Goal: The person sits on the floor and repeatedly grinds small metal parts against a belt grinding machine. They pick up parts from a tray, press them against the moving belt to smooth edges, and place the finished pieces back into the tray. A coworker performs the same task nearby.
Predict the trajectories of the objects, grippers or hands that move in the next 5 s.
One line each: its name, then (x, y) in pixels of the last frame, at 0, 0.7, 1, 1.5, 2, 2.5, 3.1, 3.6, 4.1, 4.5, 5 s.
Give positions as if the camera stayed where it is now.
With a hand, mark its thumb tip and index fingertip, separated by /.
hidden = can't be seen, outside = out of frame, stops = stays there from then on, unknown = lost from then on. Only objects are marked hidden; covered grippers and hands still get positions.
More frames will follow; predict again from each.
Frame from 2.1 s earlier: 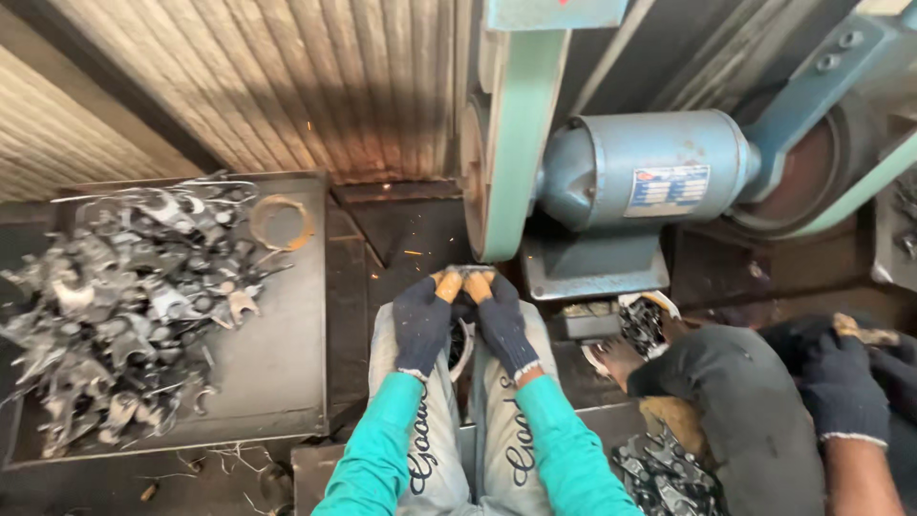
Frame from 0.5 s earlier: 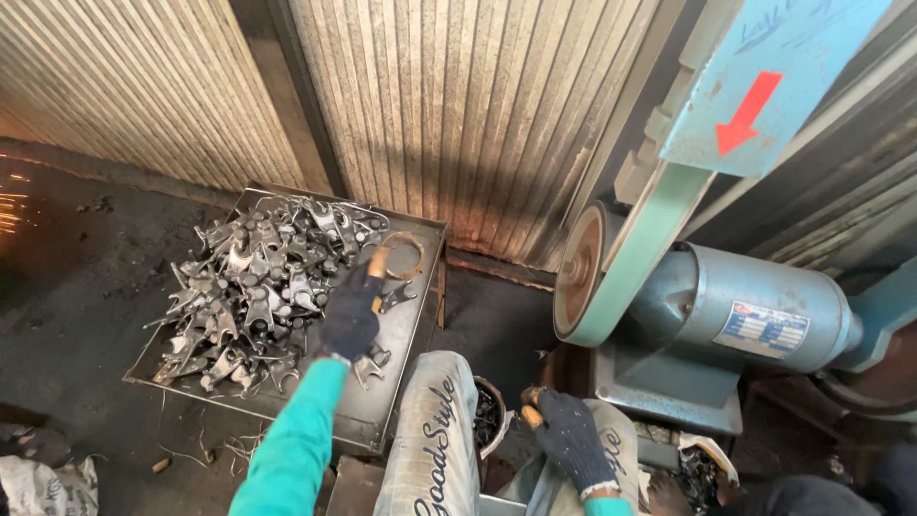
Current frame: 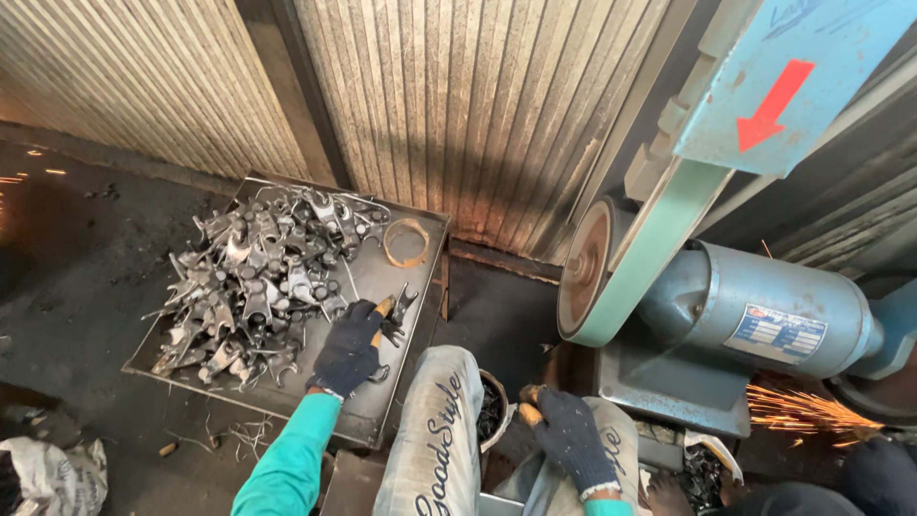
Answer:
metal shift fork: (388, 330) (387, 361) (522, 406) (524, 407) (529, 410) stops
left hand: (377, 333)/(390, 304) (409, 371)/(390, 348) (514, 428)/(509, 383) (506, 422)/(504, 379) (508, 422)/(506, 380) (507, 418)/(509, 388) (508, 418)/(512, 390) (516, 436)/(519, 389) (505, 410)/(507, 390) (510, 411)/(514, 397) (512, 418)/(514, 401)
right hand: (526, 410)/(528, 396) (524, 416)/(526, 391) (530, 417)/(528, 402) (530, 424)/(529, 411) (528, 428)/(525, 415) (522, 442)/(525, 419) (523, 439)/(524, 424) (526, 436)/(521, 424) (530, 429)/(537, 396) (535, 420)/(530, 405) (531, 429)/(526, 419)

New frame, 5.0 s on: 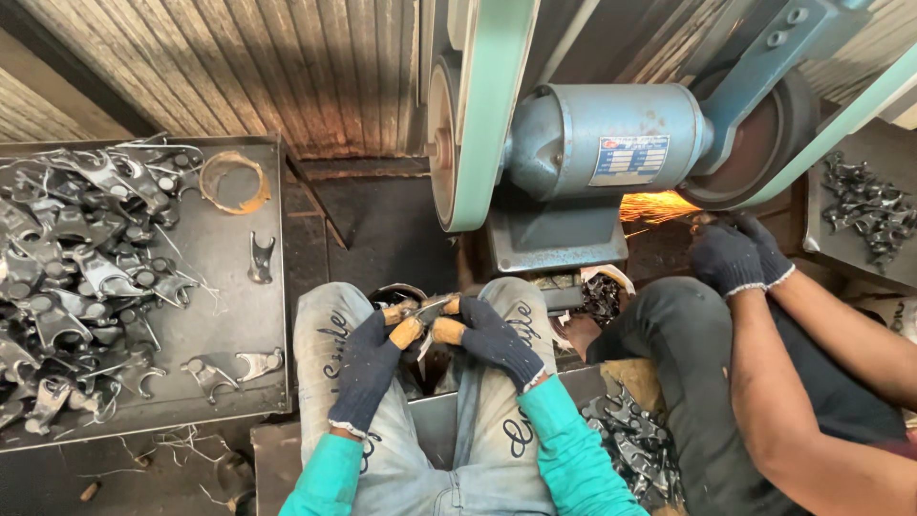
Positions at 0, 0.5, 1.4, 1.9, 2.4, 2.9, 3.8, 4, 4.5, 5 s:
metal shift fork: (431, 308) (436, 301) (433, 310) (437, 310) (435, 305) (438, 306) (414, 309) (421, 314) (433, 300) (443, 280)
left hand: (412, 325)/(412, 308) (420, 320)/(409, 296) (413, 315)/(415, 306) (414, 315)/(414, 305) (414, 321)/(412, 303) (418, 325)/(413, 300) (387, 308)/(408, 297) (398, 312)/(408, 309) (428, 318)/(424, 299) (431, 299)/(423, 275)
right hand: (436, 327)/(430, 319) (437, 316)/(434, 315) (458, 298)/(447, 318) (466, 290)/(441, 312) (472, 286)/(445, 313) (467, 295)/(440, 313) (431, 331)/(429, 288) (426, 336)/(420, 303) (442, 309)/(434, 295) (451, 290)/(438, 287)

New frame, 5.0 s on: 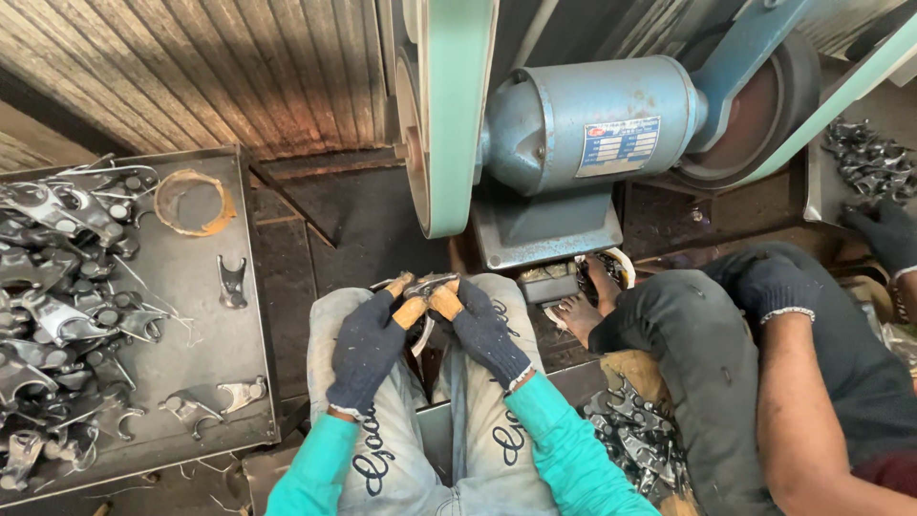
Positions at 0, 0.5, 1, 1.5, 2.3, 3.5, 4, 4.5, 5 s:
metal shift fork: (428, 284) (431, 256) (431, 257) (427, 258) (413, 255) (399, 254) (428, 277) (429, 253) (411, 257)
left hand: (417, 306)/(407, 280) (418, 271)/(419, 266) (418, 267)/(412, 272) (406, 278)/(406, 281) (400, 268)/(395, 279) (384, 270)/(382, 266) (409, 295)/(399, 272) (415, 260)/(410, 258) (396, 264)/(394, 257)
right hand: (437, 293)/(424, 290) (439, 268)/(430, 267) (440, 263)/(433, 262) (437, 274)/(434, 264) (429, 270)/(422, 261) (415, 269)/(411, 257) (433, 289)/(430, 270) (433, 264)/(427, 262) (423, 272)/(420, 260)

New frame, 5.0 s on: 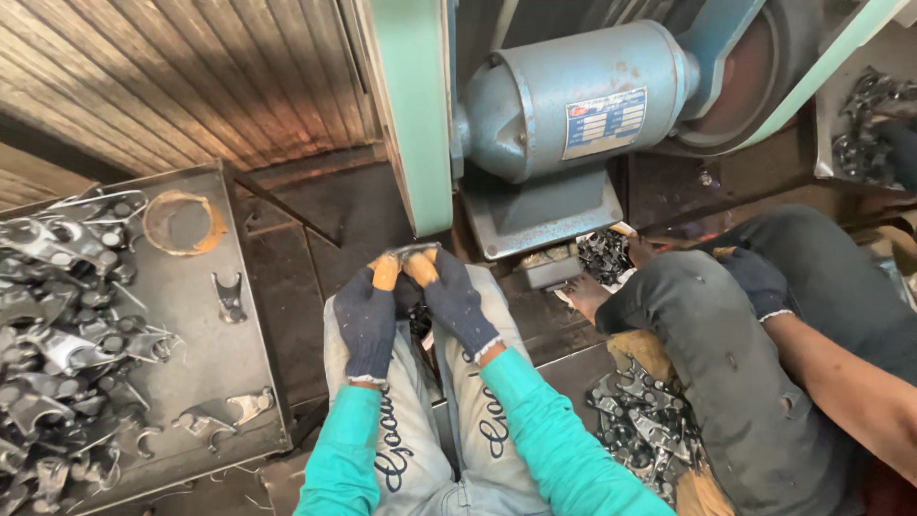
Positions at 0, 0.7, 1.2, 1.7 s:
metal shift fork: (404, 254) (420, 291) (423, 260) (425, 250)
left hand: (389, 263)/(387, 256) (415, 312)/(395, 263) (418, 275)/(406, 263) (417, 256)/(420, 264)
right hand: (418, 267)/(415, 255) (431, 295)/(426, 300) (435, 265)/(425, 262) (436, 254)/(426, 252)

